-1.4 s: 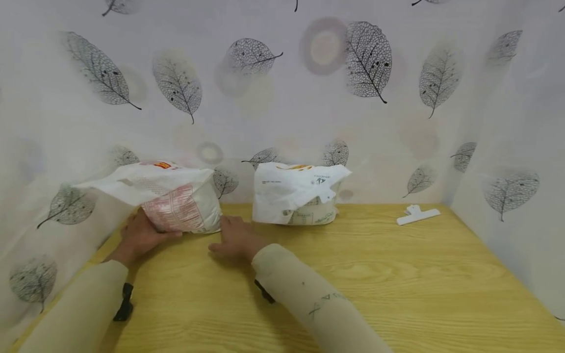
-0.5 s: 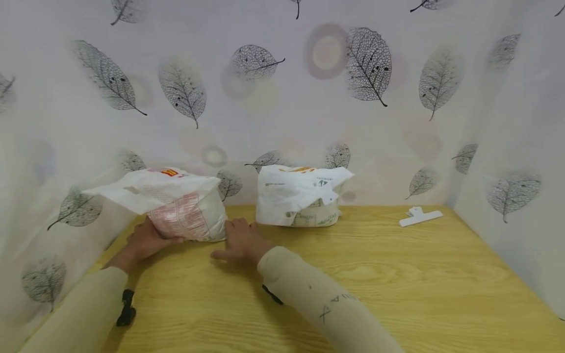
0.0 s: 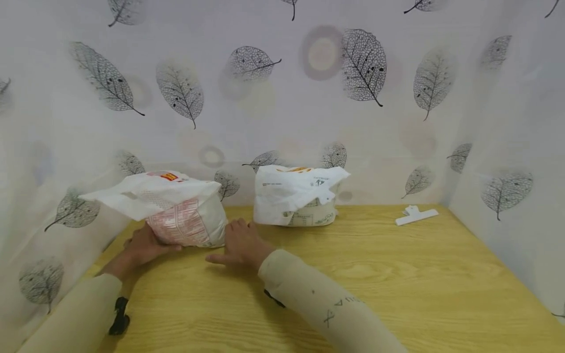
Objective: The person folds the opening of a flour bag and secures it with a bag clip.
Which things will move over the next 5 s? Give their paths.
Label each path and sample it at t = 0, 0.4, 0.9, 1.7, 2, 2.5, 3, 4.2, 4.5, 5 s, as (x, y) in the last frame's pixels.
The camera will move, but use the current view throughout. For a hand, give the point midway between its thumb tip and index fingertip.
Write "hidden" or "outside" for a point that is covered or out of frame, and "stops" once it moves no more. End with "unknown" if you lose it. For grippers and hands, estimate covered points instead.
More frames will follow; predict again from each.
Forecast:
white flour bag with red print: (180, 208) (182, 209) (183, 214) (189, 222) (191, 224) (194, 225) (197, 226) (210, 230) (214, 230) (219, 232)
left hand: (171, 234) (175, 236) (175, 241) (178, 250) (180, 251) (184, 251) (187, 253) (198, 255) (200, 254) (207, 255)
right hand: (217, 244) (221, 247) (226, 249) (237, 255) (238, 256) (240, 255) (242, 254) (256, 262) (258, 261) (263, 263)

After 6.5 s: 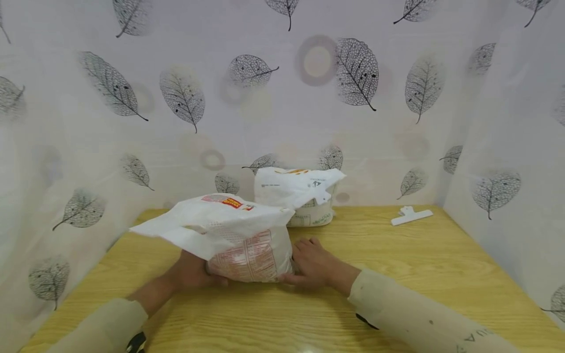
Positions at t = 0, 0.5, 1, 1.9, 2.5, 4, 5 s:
white flour bag with red print: (241, 236) (249, 238) (257, 240) (272, 241) (285, 241) (291, 231) (292, 232)
left hand: (230, 259) (235, 258) (243, 262) (257, 261) (267, 264) (267, 247) (261, 258)
right hand: (286, 268) (291, 270) (299, 272) (311, 270) (324, 269) (336, 262) (341, 229)

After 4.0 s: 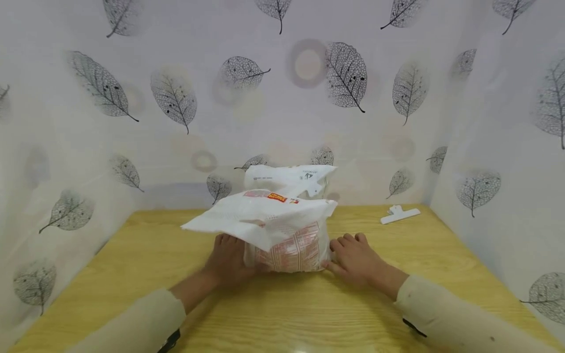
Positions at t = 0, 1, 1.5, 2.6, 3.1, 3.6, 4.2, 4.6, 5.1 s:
white flour bag with red print: (282, 230) (283, 231) (284, 230) (284, 230) (283, 220) stops
left hand: (260, 246) (253, 256) (252, 244) (243, 191) (249, 164) (255, 155) (251, 159) stops
right hand: (328, 260) (332, 228) (330, 210) (318, 204) (322, 202) (326, 205) (345, 197) (369, 200) (381, 216)

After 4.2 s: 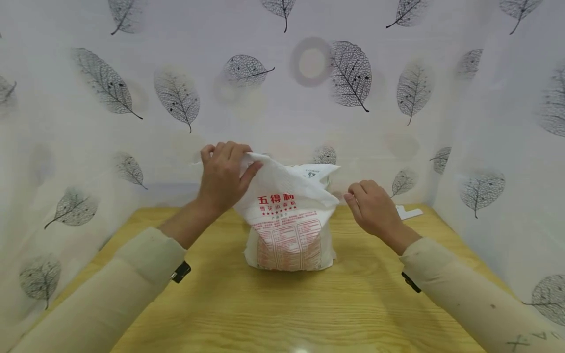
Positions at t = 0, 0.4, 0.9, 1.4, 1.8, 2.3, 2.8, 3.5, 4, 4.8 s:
white and blue bag clip: (408, 213) (408, 213) (408, 213) (405, 209) (402, 209) (381, 213) (370, 223) (367, 224) (367, 226) (370, 201)
right hand: (349, 196) (372, 200) (383, 216) (378, 219) (377, 222) (381, 237) (386, 236) (369, 225) (368, 219) (367, 195)

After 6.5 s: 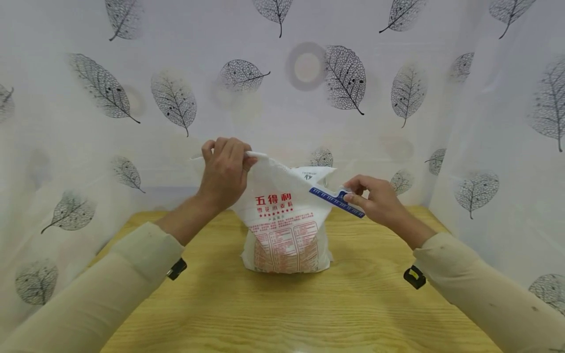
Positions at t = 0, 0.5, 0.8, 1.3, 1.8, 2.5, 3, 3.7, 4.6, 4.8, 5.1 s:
white flour bag with red print: (283, 217) (283, 217) (284, 217) (283, 218) (283, 217) (283, 224) (282, 232) stops
white and blue bag clip: (337, 201) (329, 198) (321, 194) (312, 190) (308, 188) (300, 193) (303, 226) stops
left hand: (252, 155) (252, 156) (252, 156) (252, 157) (253, 160) (239, 174) (239, 229) (237, 236) (217, 220) (218, 221) (222, 225)
right hand: (345, 194) (337, 191) (330, 187) (321, 182) (316, 179) (312, 193) (307, 230) (322, 220) (362, 219) stops

